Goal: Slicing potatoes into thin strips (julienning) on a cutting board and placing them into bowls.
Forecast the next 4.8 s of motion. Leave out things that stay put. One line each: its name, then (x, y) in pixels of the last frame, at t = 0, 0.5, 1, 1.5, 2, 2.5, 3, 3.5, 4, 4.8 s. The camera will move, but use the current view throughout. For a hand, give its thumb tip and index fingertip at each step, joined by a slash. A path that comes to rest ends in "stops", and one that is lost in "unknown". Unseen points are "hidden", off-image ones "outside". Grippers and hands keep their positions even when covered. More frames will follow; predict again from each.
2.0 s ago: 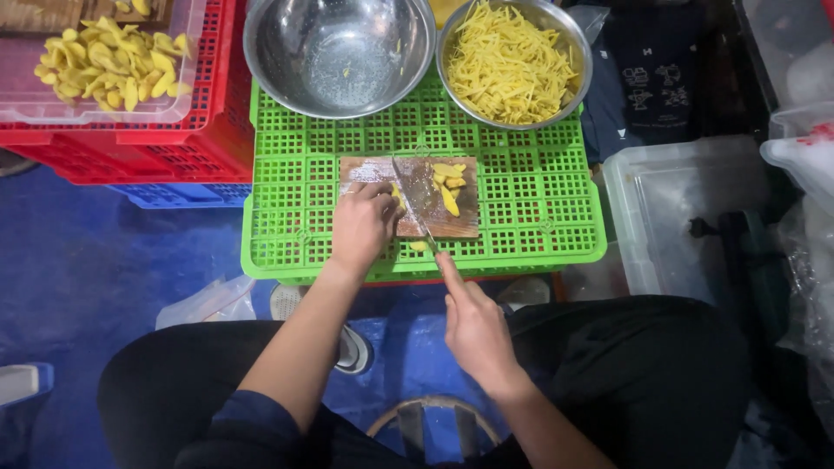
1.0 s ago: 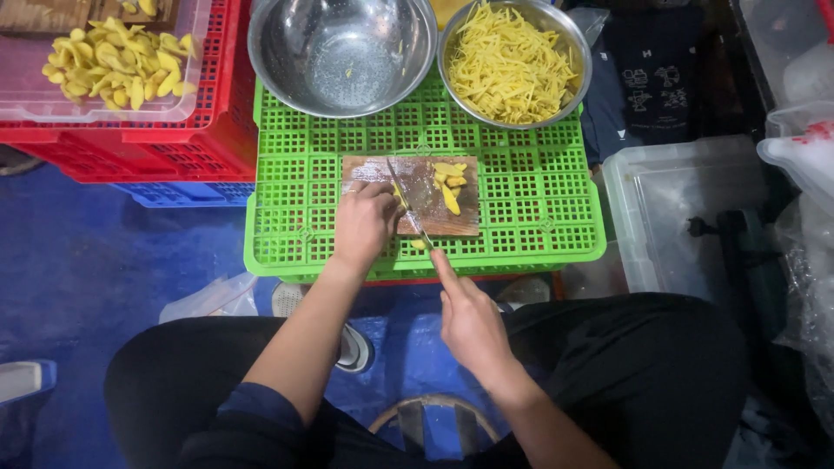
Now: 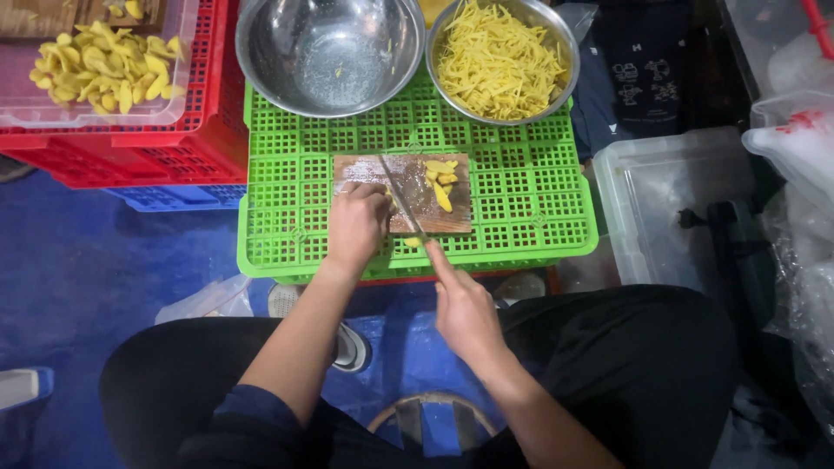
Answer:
red-handled kitchen knife: (410, 216) (408, 221) (410, 219) (408, 217) (407, 220) (411, 221) (405, 225) (409, 224) (405, 221) (494, 83)
bunch of thin potato strips: (390, 197) (390, 195) (390, 196) (392, 201) (393, 201) hidden hidden hidden hidden (481, 53)
left hand: (393, 205)/(391, 206) (394, 206)/(391, 206) (392, 208)/(391, 207) (392, 206)/(390, 208) (392, 207)/(389, 208) (390, 209)/(388, 209) (391, 208)/(387, 210) (387, 212)/(384, 210) (388, 211)/(385, 209) (503, 125)/(493, 94)
right hand: (440, 286)/(431, 242) (441, 292)/(429, 247) (444, 289)/(432, 244) (438, 285)/(427, 240) (440, 292)/(425, 248) (445, 293)/(432, 249) (440, 295)/(425, 250) (445, 293)/(431, 249) (439, 284)/(425, 243) (545, 156)/(517, 119)

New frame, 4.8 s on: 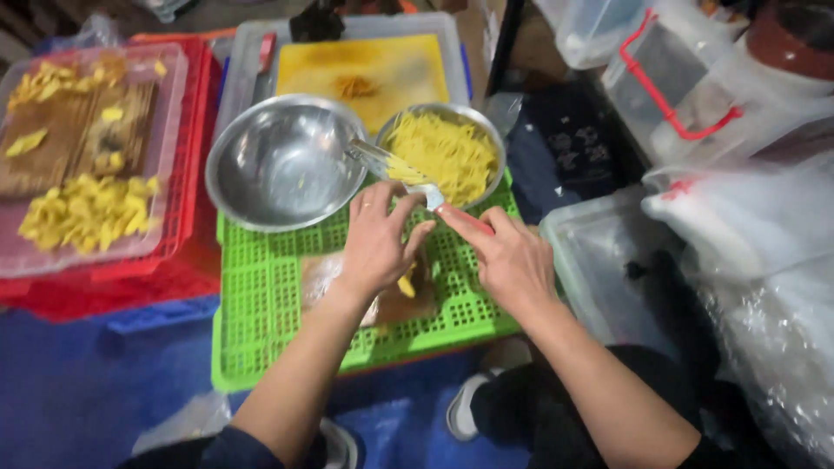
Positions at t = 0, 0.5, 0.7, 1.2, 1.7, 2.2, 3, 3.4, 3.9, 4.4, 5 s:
red-handled kitchen knife: (420, 190) (459, 170) (457, 176) (473, 158) (506, 139) (518, 126) (433, 234) (389, 320) (380, 321) stops
bunch of thin potato strips: (404, 169) (437, 154) hidden hidden hidden hidden hidden hidden hidden hidden hidden
left hand: (433, 224)/(422, 199) (453, 147)/(440, 145) (417, 140)/(411, 128) (349, 300)/(353, 298) (385, 250)/(388, 246) (428, 141)/(429, 139) (366, 270)/(360, 263) (350, 297)/(357, 300) (349, 300)/(356, 303) stops
right hand: (476, 244)/(445, 217) (502, 215)/(469, 185) (503, 221)/(470, 188) (504, 208)/(504, 175) (524, 191)/(529, 159) (532, 179)/(537, 149) (466, 292)/(461, 253) (427, 386)/(412, 338) (415, 383)/(401, 336) (407, 394)/(394, 346) (406, 381)/(389, 334)

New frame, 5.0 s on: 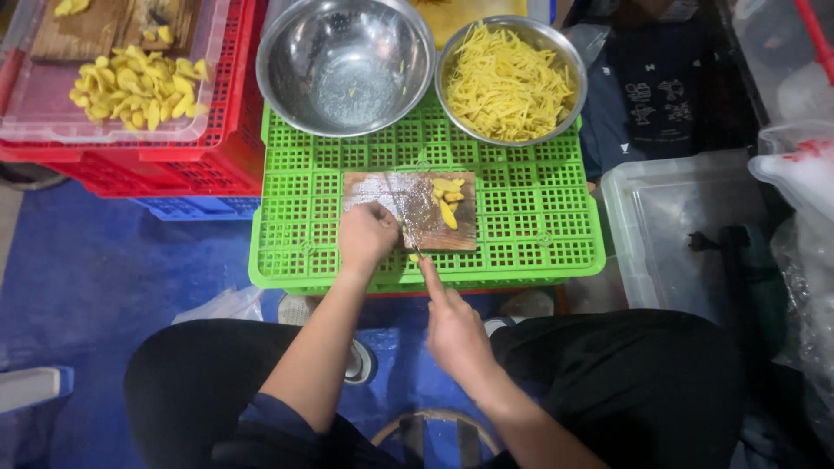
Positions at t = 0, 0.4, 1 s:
red-handled kitchen knife: (416, 245) (418, 230) (566, 81)
left hand: (384, 223)/(394, 225) (392, 224)/(392, 218) (458, 98)/(454, 91)
right hand: (436, 306)/(426, 258) (468, 283)/(438, 250) (584, 137)/(589, 91)

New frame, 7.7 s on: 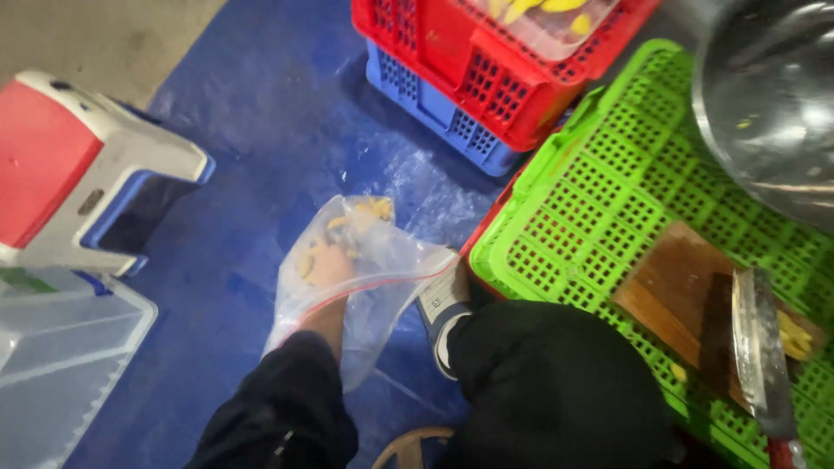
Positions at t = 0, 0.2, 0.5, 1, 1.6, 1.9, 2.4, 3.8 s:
red-handled kitchen knife: hidden (774, 373) (772, 400) (766, 397) outside (820, 460) (786, 426) outside
small wooden cutting board: (710, 313) (710, 313) (710, 313) (710, 313) (708, 316) (743, 340) stops
small pile of yellow potato slices: (795, 339) (795, 339) (795, 339) (795, 339) (795, 339) (795, 339) (796, 339) (796, 124)
handful of peeled yellow potato chunks: hidden hidden (359, 294) (755, 292) (737, 284) (713, 285) stops
left hand: (370, 243)/(345, 220) (359, 274)/(364, 262) (342, 305)/(347, 293) (725, 297)/(724, 275) (697, 295)/(714, 264) (791, 381)/outside (799, 372)/(830, 335) outside

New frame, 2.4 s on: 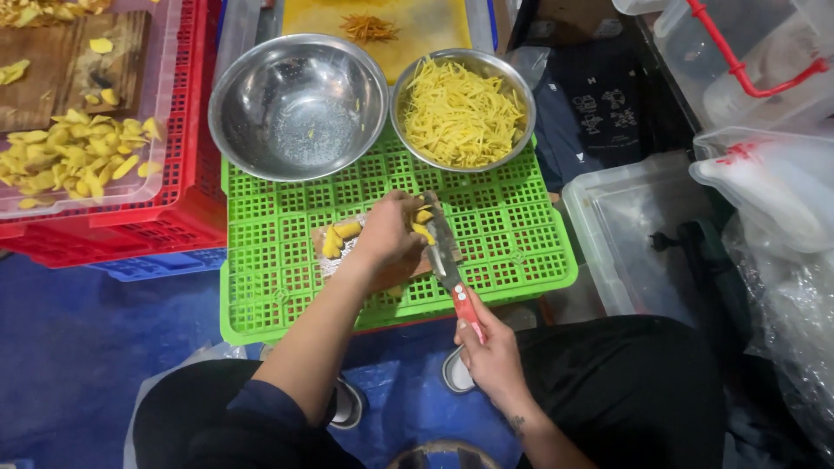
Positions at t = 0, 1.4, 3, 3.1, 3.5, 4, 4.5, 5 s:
red-handled kitchen knife: (451, 271) (381, 128) (512, 186) (505, 191) (479, 207) (448, 227) (426, 277) (428, 278)
small pile of yellow potato slices: (420, 221) (300, 133) stops
handful of peeled yellow potato chunks: (338, 238) (338, 238) (338, 238) (338, 238) (338, 238) (338, 238) (360, 227) (377, 235)
single peeled yellow potato piece: (348, 231) (348, 231) (348, 231) (349, 230) (354, 229) (361, 227) (366, 225) (381, 236)
left hand: (423, 240)/(424, 207) (338, 141)/(328, 99) (349, 141)/(351, 136) (335, 144)/(329, 147) (292, 149)/(304, 130) (299, 172)/(284, 166) (371, 243)/(358, 223) (372, 241)/(371, 245)
right hand: (461, 323)/(467, 286) (412, 172)/(412, 135) (542, 248)/(542, 210) unknown

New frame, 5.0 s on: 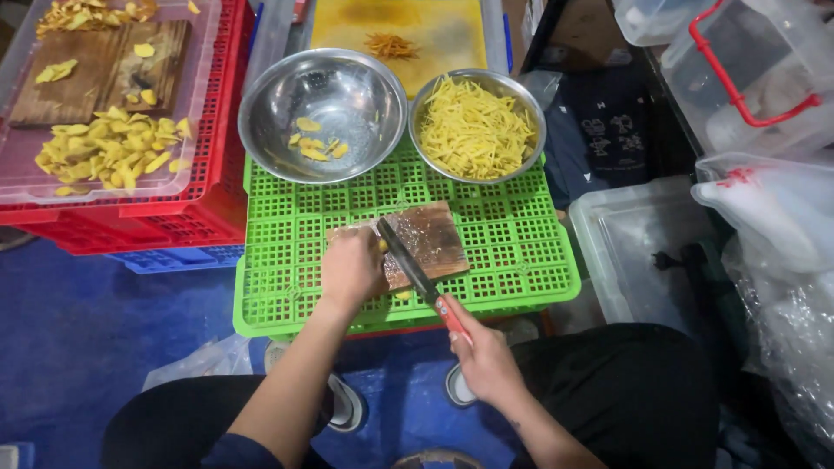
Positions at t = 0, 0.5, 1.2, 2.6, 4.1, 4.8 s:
red-handled kitchen knife: (425, 287) (433, 275) (427, 281) (426, 275) stops
handful of peeled yellow potato chunks: (378, 242) (345, 243) stops
single peeled yellow potato piece: (382, 244) (393, 250) (400, 246) stops
left hand: (373, 248)/(372, 252) (396, 259)/(383, 253) (397, 247)/(396, 242) (387, 257)/(399, 255) (366, 191)/(356, 187) (370, 191)/(352, 185)

